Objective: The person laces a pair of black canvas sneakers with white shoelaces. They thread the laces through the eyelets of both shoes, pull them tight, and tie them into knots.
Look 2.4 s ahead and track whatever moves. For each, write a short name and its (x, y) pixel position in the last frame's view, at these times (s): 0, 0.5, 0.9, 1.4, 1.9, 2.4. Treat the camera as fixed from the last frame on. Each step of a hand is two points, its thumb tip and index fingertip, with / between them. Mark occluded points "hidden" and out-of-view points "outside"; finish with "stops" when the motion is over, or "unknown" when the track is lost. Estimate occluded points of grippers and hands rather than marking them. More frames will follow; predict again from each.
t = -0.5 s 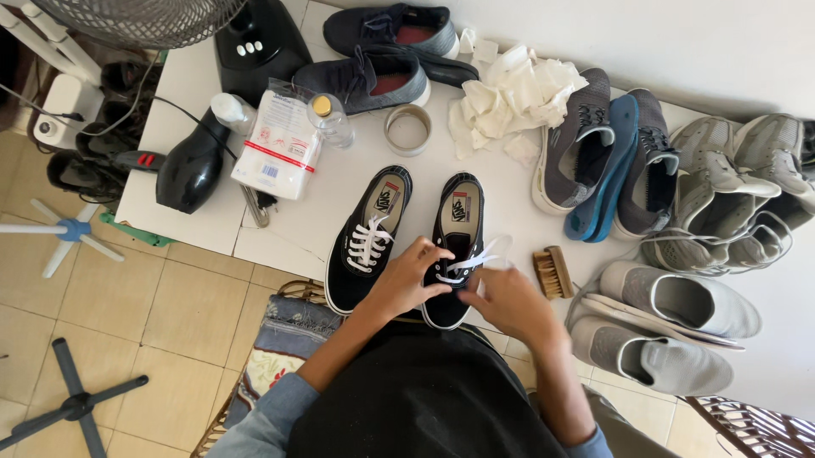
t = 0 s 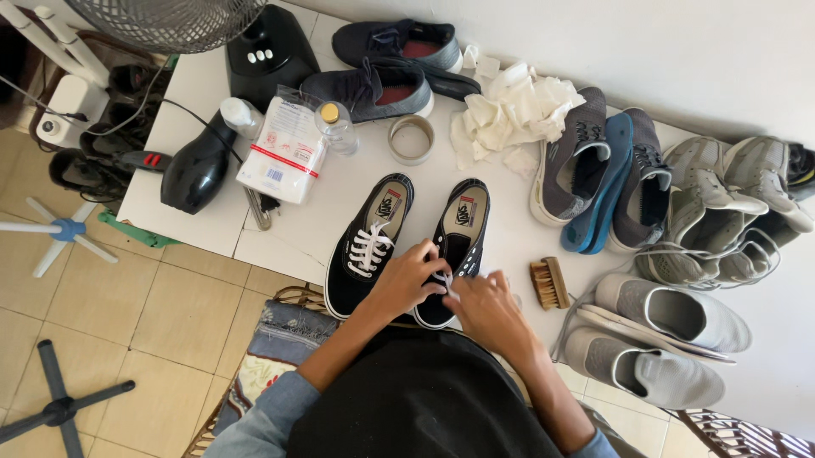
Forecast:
white shoelace: (447, 282) (443, 294) (454, 328) (603, 311) (586, 294) (551, 250)
left hand: (446, 290)/(443, 274) (437, 291)/(446, 293) (461, 310)/(472, 313) (603, 333)/(604, 313) (630, 257)/(634, 236) (611, 219)/(598, 193)
right hand: (445, 300)/(457, 298) (445, 300)/(453, 296) (469, 339)/(465, 335) (599, 329)/(595, 316) (711, 242)/(699, 220) (541, 252)/(539, 263)

